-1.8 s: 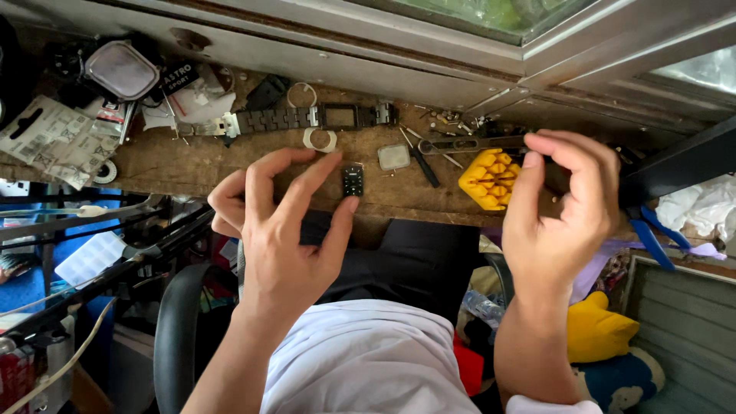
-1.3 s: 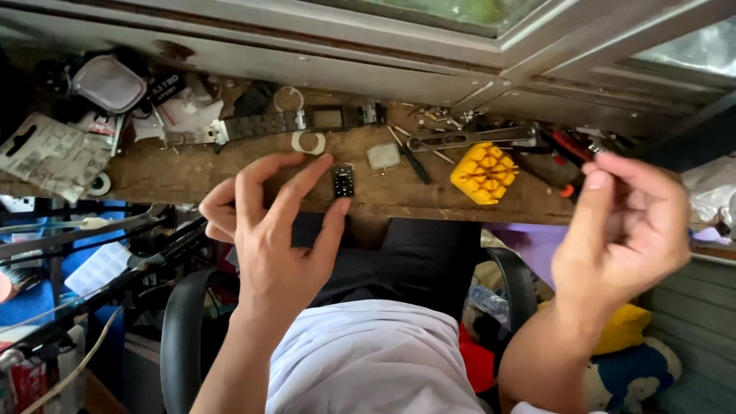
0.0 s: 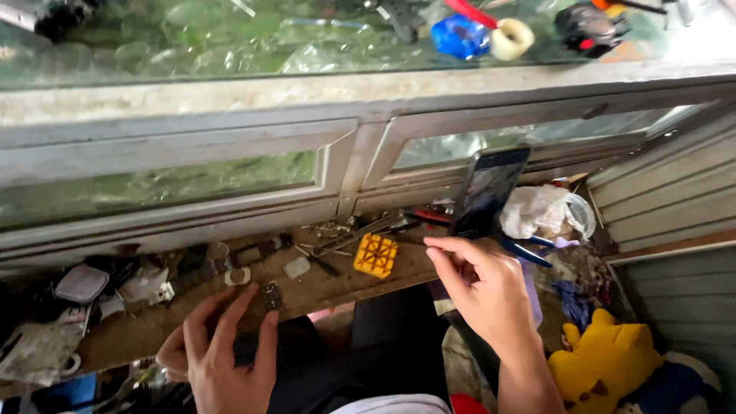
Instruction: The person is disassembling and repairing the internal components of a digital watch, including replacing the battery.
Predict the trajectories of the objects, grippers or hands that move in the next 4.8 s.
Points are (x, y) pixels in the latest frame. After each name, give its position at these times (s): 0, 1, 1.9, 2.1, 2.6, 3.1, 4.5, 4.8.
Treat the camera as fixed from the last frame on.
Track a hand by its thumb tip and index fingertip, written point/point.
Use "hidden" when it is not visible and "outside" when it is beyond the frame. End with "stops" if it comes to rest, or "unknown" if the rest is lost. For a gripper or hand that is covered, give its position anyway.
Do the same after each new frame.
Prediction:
left hand: (273, 314)/(257, 288) (273, 317)/(256, 292) (258, 344)/(222, 332) (257, 342)/(211, 332) (254, 345)/(221, 330) (273, 336)/(234, 317) (270, 331)/(243, 317) (271, 327)/(242, 318)
right hand: (432, 256)/(425, 246) (577, 264)/(568, 262) (333, 325)/(333, 291) (324, 327)/(326, 298) (308, 332)/(314, 300) (316, 332)/(315, 295) (430, 243)/(424, 223) (442, 238)/(429, 215)

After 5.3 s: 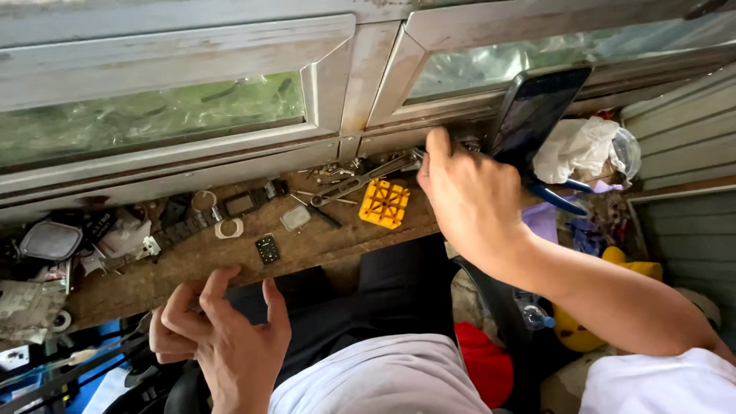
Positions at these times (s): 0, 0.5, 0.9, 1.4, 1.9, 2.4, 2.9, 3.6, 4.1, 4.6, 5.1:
black tweezers: (419, 153) (435, 236) (365, 255) (332, 241) (317, 240) (317, 246) (322, 240) (316, 242) stops
left hand: (265, 286)/(231, 277) (252, 284)/(221, 273) (259, 283)/(227, 258) (256, 264)/(237, 244) (251, 265)/(225, 242) (250, 263)/(230, 244) (211, 269)/(195, 244) (125, 294)/(130, 278) (130, 294)/(139, 277) (134, 294)/(141, 277) (142, 288)/(148, 272)
right hand: (434, 166)/(446, 145) (411, 226)/(384, 224) (347, 251)/(333, 242) (311, 248)/(311, 236) (294, 240)/(297, 233) (296, 243)/(297, 240) (302, 236)/(307, 234) (293, 244)/(296, 239) stops

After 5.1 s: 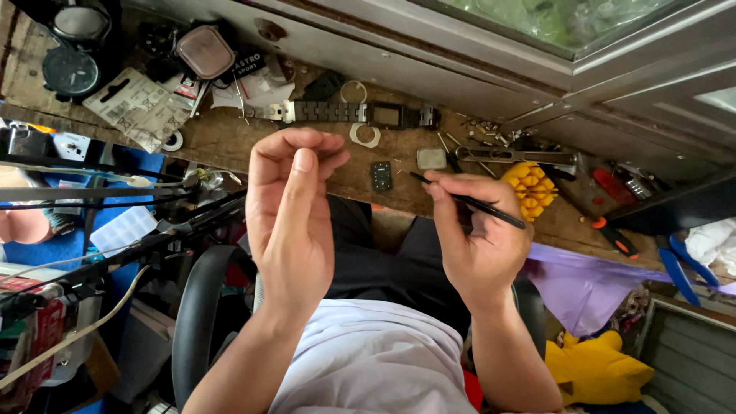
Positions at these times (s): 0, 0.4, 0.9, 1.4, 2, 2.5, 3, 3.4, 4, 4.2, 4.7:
black tweezers: (468, 200) (469, 201) (462, 202) (455, 209) (455, 210) (458, 210) (482, 210) (485, 244) (495, 209) (491, 207) (486, 207)
tiny silver watch hand: hidden hidden hidden hidden hidden hidden (410, 179) (396, 225) (411, 214) stops
left hand: (305, 158)/(313, 144) (289, 147)/(319, 135) (281, 147)/(315, 138) (281, 144)/(318, 136) (284, 142)/(322, 134) (287, 142)/(321, 133) (268, 155)/(340, 121) (271, 142)/(375, 118) (270, 131)/(388, 112) (272, 134)/(387, 114) (275, 134)/(393, 121)
right hand: (439, 188)/(447, 188) (438, 192)/(448, 188) (433, 187)/(441, 186) (428, 190)/(435, 192) (428, 190)/(436, 192) (430, 193)/(437, 195) (455, 198)/(468, 197) (445, 235)/(458, 231) (479, 204)/(473, 198) (470, 206)/(461, 199) (463, 206)/(459, 200)

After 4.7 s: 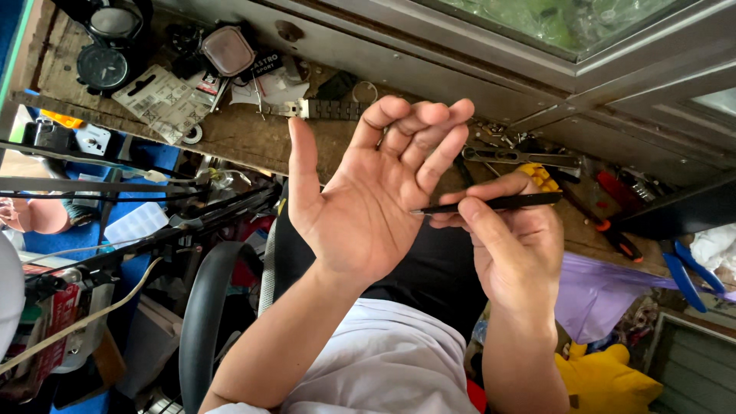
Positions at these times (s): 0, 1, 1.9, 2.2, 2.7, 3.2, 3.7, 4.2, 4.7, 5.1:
black tweezers: (491, 204) (500, 186) (443, 225) (429, 231) (425, 230) (425, 230) (429, 238) (448, 240) (447, 250) (519, 268)
tiny silver watch hand: (414, 213) (430, 183) (396, 173) (391, 175) (389, 177) (389, 177) (398, 183) (433, 217) (431, 225) (433, 224)
left hand: (292, 125)/(403, 113) (377, 175)/(361, 157) (375, 187)/(381, 155) (373, 180)/(379, 163) (373, 179)/(376, 162) (373, 177)/(378, 162) (378, 181)/(381, 159) (396, 216)/(414, 191) (418, 220)/(434, 212) (418, 220)/(436, 213)
right hand: (468, 202)/(464, 196) (483, 185)/(488, 179) (423, 209)/(427, 207) (407, 224)/(414, 219) (405, 221)/(410, 218) (403, 220)/(409, 222) (419, 237)/(427, 233) (446, 271)/(469, 284) (446, 286)/(472, 302) (484, 269)/(507, 263)

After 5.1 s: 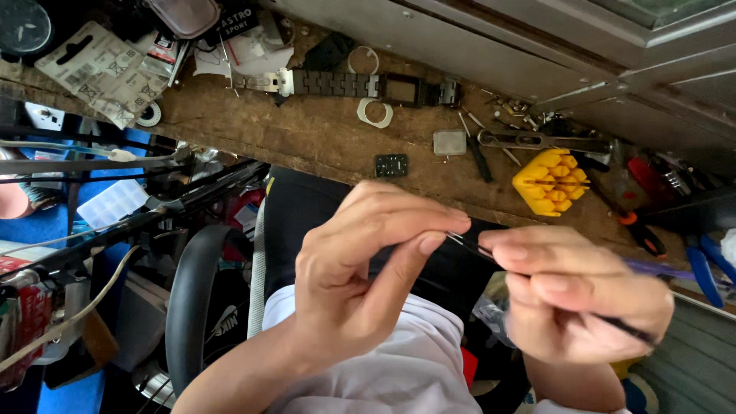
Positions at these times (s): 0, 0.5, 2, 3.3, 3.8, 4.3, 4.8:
black tweezers: (552, 289) (589, 271) (506, 245) (407, 183) (407, 184) (496, 238) (500, 228)
tiny silver watch hand: (451, 235) (456, 238) (431, 175) (395, 164) (395, 165) hidden hidden
left hand: (434, 235)/(457, 226) (438, 238)/(461, 228) (398, 192)/(403, 159) (374, 167)/(381, 149) (376, 168)/(382, 149) (378, 170)/(382, 154) (406, 178)/(388, 157)
right hand: (507, 284)/(538, 284) (524, 252)/(550, 253) (478, 224)/(480, 231) (413, 227)/(415, 220) (409, 223)/(407, 221) (445, 220)/(450, 218) (470, 212)/(479, 206)

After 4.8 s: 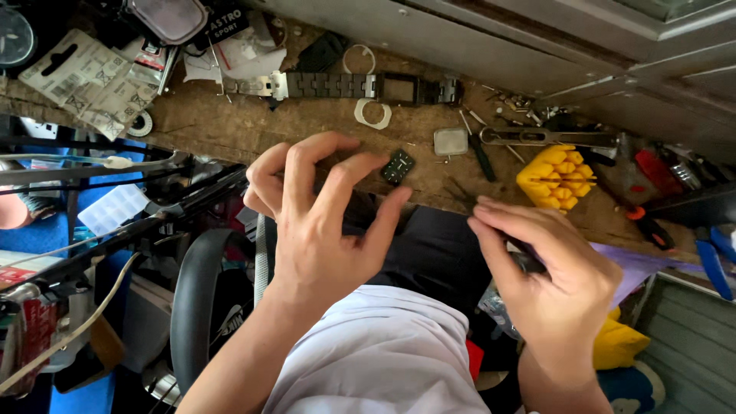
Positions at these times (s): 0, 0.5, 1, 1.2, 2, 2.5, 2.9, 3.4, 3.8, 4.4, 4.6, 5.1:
black tweezers: (506, 233) (464, 210) (455, 216) (455, 215) (454, 223) (452, 226) (448, 227) (445, 230) (470, 219) (460, 222) stops
right hand: (474, 216)/(483, 211) (449, 192)/(437, 175) (434, 184)/(428, 189) (433, 183)/(427, 186) (434, 187)/(426, 185) (436, 186)/(421, 181) (441, 195)/(417, 181) (438, 200)/(412, 182) (452, 194)/(441, 177) (448, 185)/(427, 174) (447, 188)/(423, 176) (447, 187)/(422, 178)

